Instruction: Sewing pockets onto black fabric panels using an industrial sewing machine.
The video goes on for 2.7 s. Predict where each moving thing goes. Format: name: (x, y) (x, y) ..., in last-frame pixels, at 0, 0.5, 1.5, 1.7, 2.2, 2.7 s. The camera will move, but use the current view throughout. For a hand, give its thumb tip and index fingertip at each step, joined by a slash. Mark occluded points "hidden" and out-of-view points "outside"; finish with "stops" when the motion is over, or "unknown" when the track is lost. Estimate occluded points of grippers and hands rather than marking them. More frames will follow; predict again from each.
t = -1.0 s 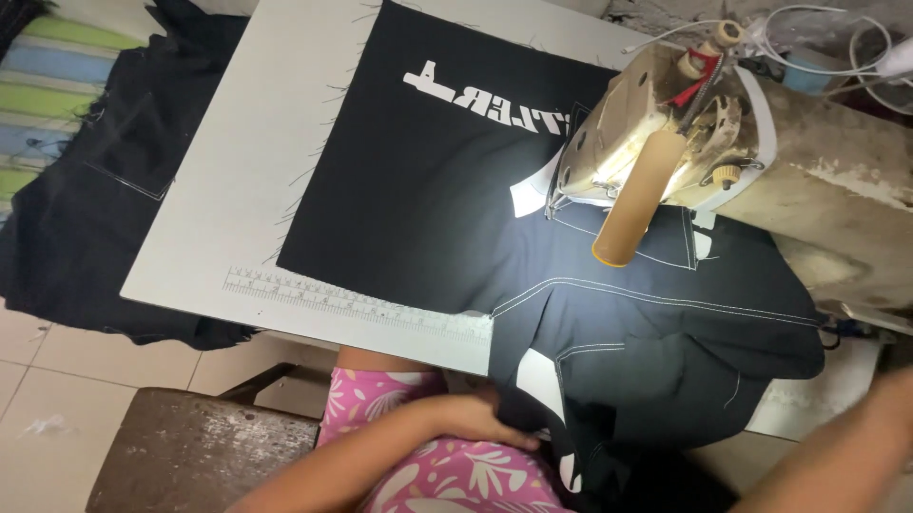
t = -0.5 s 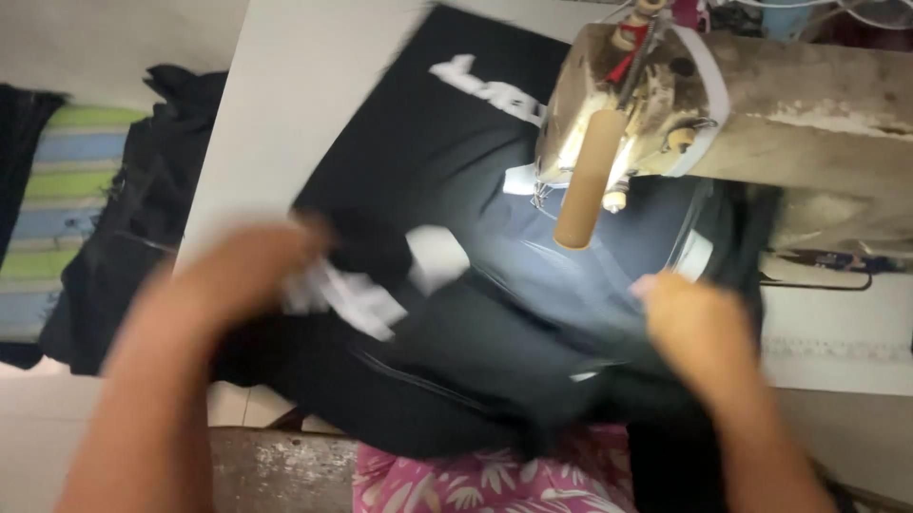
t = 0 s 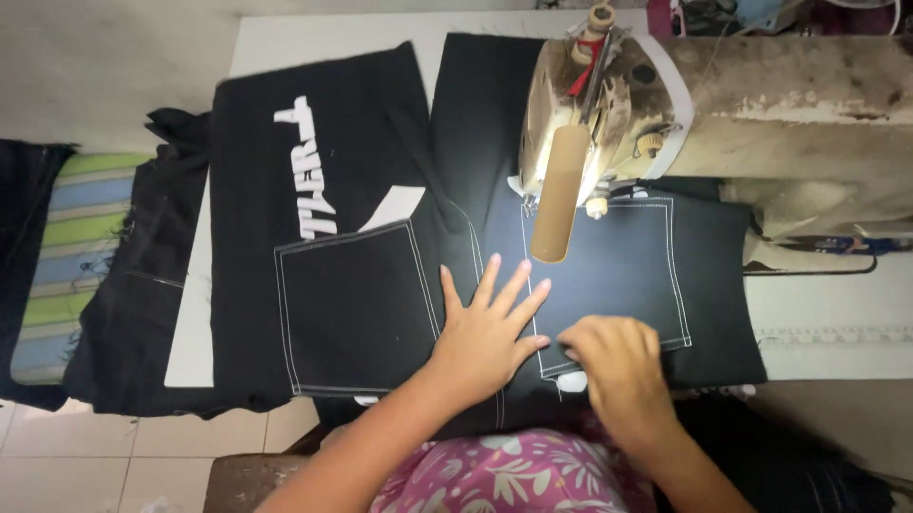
black fabric panel with pockets and white lettering: (471, 249) (473, 243) (472, 218) (473, 219) (479, 225) (461, 257)
left hand: (544, 340)/(544, 284) (508, 353)/(532, 333) (505, 318)/(522, 309) (517, 325)/(523, 311) (514, 269)/(526, 251) (516, 259)/(512, 246)
right hand: (577, 360)/(559, 346) (573, 361)/(548, 348) (578, 310)/(548, 297) (575, 312)/(562, 292) (573, 242)/(566, 244) (753, 269)/(758, 253)

